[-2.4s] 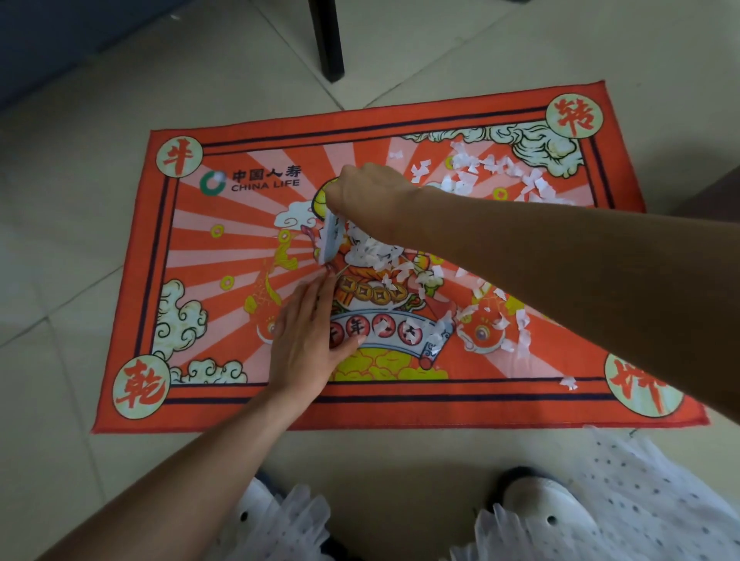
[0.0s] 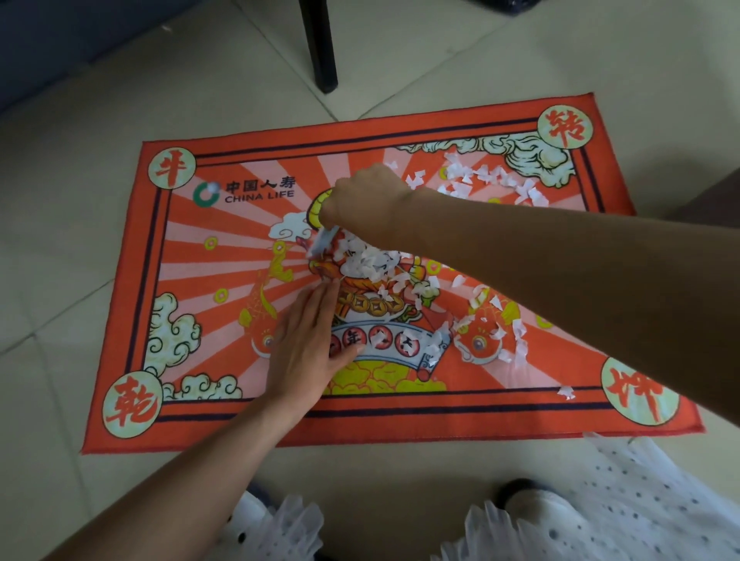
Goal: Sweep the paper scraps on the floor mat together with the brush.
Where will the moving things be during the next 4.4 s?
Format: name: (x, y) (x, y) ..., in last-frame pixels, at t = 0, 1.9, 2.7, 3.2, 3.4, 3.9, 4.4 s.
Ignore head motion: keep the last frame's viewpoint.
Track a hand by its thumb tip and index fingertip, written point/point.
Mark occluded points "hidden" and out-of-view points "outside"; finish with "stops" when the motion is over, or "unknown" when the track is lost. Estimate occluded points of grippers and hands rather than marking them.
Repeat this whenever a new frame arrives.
small blue hand brush: (324, 242) (423, 188) (402, 151) (412, 168) (399, 143) (380, 174) (367, 199)
white paper scraps: (410, 254) (433, 237) (424, 241) (423, 239) (419, 240) (416, 242) (413, 254)
left hand: (365, 341)/(331, 281) (391, 347)/(387, 258) (372, 313)/(368, 242) (371, 312)/(360, 240) (372, 309)/(359, 236) (376, 310)/(351, 231) (369, 313)/(355, 236)
right hand: (361, 205)/(329, 201) (416, 147)/(411, 144) (421, 117)/(401, 111) (399, 128)/(390, 125) (409, 106)/(396, 101) (394, 151)/(380, 140) (399, 176)/(369, 161)

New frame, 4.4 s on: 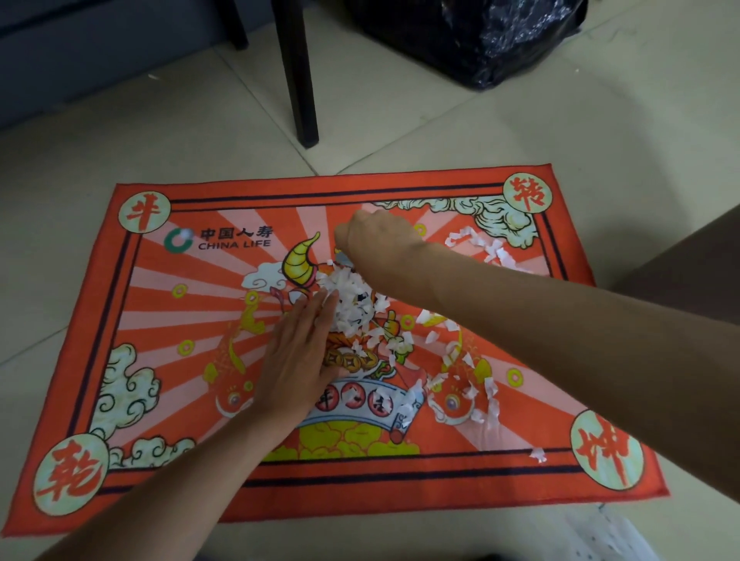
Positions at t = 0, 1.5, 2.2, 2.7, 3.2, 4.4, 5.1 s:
small blue hand brush: (343, 259) (418, 251) (413, 249) (383, 287) (417, 248) (479, 239) (505, 251)
white paper scraps: (387, 315) (427, 302) (416, 307) (394, 321) (408, 311) (428, 311) (433, 309)
left hand: (342, 368)/(331, 292) (378, 360)/(385, 288) (370, 363)/(364, 287) (365, 365)/(360, 286) (361, 362)/(354, 285) (378, 360)/(380, 280) (398, 364)/(395, 283)
right hand: (375, 239)/(346, 223) (446, 235)/(429, 224) (446, 237)/(410, 219) (418, 289)/(380, 271) (468, 255)/(416, 220) (522, 239)/(486, 212) (534, 242)/(487, 222)

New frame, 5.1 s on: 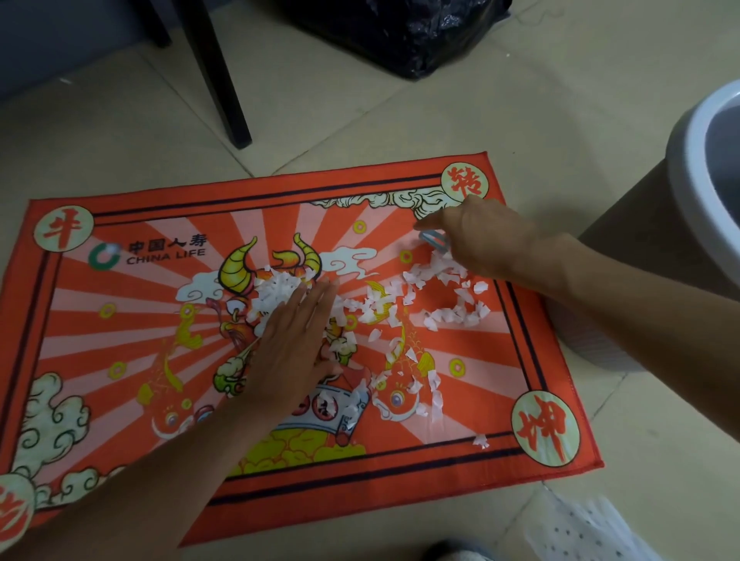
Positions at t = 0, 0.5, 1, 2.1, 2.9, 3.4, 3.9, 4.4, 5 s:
small blue hand brush: (435, 242) (421, 276) (443, 263) (412, 266) (484, 277) (419, 313) (437, 300) (376, 316) (450, 313)
white paper scraps: (370, 305) (368, 307) (370, 307) (355, 315) (361, 315) (361, 315) (357, 319) (334, 326) (319, 325)
left hand: (342, 364)/(329, 283) (342, 365)/(331, 283) (339, 363)/(332, 282) (340, 366)/(329, 284) (343, 362)/(325, 278) (341, 361)/(333, 283) (339, 364)/(330, 288) (341, 365)/(322, 289) (353, 375)/(349, 305)
right hand: (460, 230)/(415, 214) (441, 243)/(398, 245) (441, 233)/(403, 233) (422, 227)/(381, 229) (490, 247)/(458, 241) (421, 278)/(402, 275) (436, 265)/(419, 264) (382, 274)/(362, 267) (468, 280)/(423, 265)

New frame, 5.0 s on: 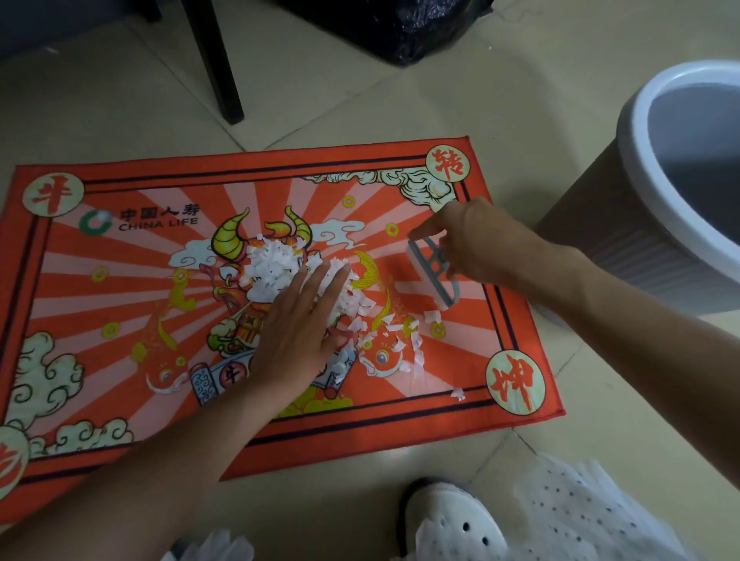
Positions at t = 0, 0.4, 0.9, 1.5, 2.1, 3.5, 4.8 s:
small blue hand brush: (432, 271) (474, 281) (428, 294) (389, 295) (465, 336) (413, 354) (391, 322)
white paper scraps: (312, 281) (313, 284) (304, 284) (306, 286) (310, 288) (308, 286) (298, 284)
left hand: (343, 333)/(340, 265) (347, 398)/(344, 306) (327, 406)/(312, 313) (330, 404)/(307, 310) (384, 407)/(378, 315) (365, 411)/(351, 316) (333, 396)/(301, 306)
right hand: (449, 239)/(409, 228) (488, 254)/(459, 249) (437, 264)/(418, 262) (398, 245)/(391, 244) (487, 306)/(454, 287) (426, 302)/(414, 290) (402, 283)/(387, 270)

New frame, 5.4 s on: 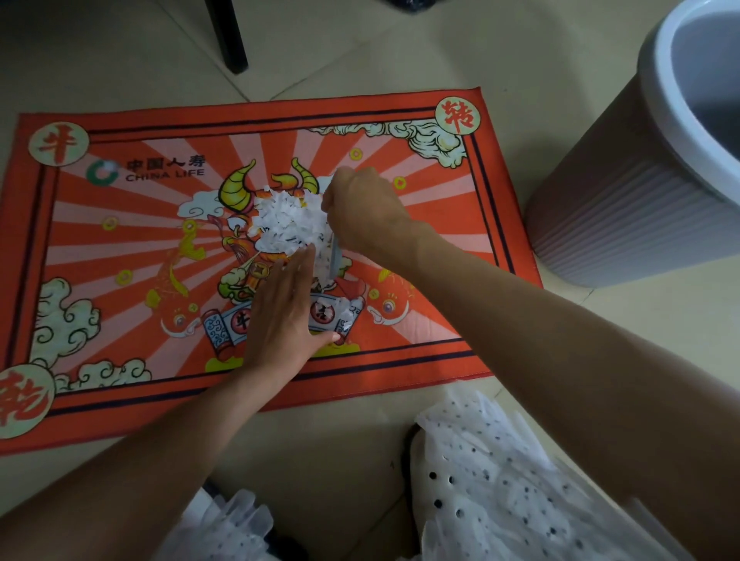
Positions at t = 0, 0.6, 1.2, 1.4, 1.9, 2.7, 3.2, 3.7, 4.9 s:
small blue hand brush: (335, 257) (367, 237) (405, 301) (413, 315) (397, 317) (333, 281) (312, 238) (326, 248) (314, 296)
left hand: (340, 339)/(306, 248) (325, 336)/(292, 248) (327, 336)/(302, 254) (327, 338)/(301, 255) (326, 341)/(299, 256) (322, 347)/(288, 258) (310, 341)/(267, 257) (305, 343)/(261, 258) (301, 352)/(263, 262)
right hand: (341, 199)/(333, 190) (406, 204)/(374, 195) (461, 301)/(438, 280) (466, 325)/(446, 295) (459, 343)/(415, 301) (374, 298)/(349, 261) (349, 250)/(339, 234) (375, 266)/(344, 228) (340, 337)/(334, 315)

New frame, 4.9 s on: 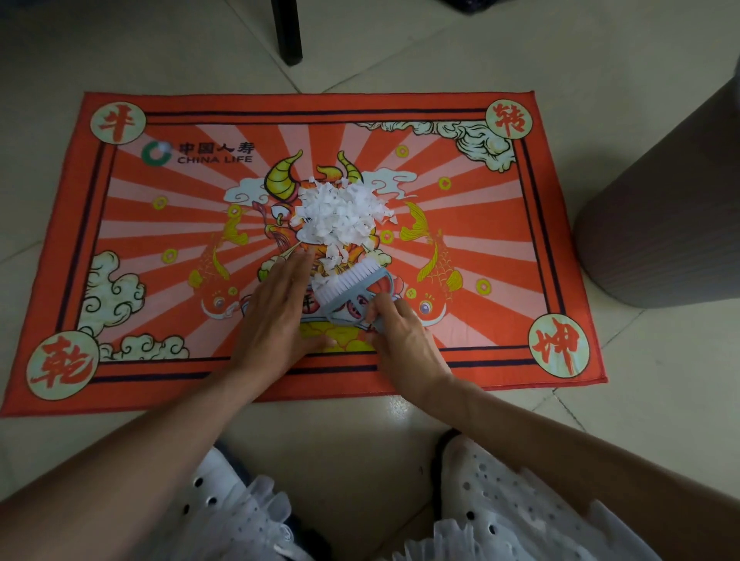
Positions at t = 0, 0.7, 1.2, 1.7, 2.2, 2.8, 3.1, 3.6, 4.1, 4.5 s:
small blue hand brush: (354, 290) (343, 246) (342, 214) (357, 206) (388, 187) (408, 169) (412, 151) (414, 127) (404, 149) hidden
left hand: (335, 345)/(307, 252) (336, 343)/(301, 252) (336, 344)/(303, 252) (340, 341)/(307, 250) (349, 328)/(320, 242) (359, 302)/(339, 219) (371, 283)/(351, 202) (376, 271)/(356, 191) (377, 272)/(357, 189) (373, 266)/(333, 182)
right hand: (377, 333)/(372, 311) (372, 249)/(366, 239) (372, 191)/(370, 186) (386, 171)/(381, 172) (415, 171)/(403, 156) (436, 152)/(412, 129) (435, 116)/(413, 106) (438, 90)/(415, 83) (400, 105)/(384, 100) (359, 139)/(334, 126)

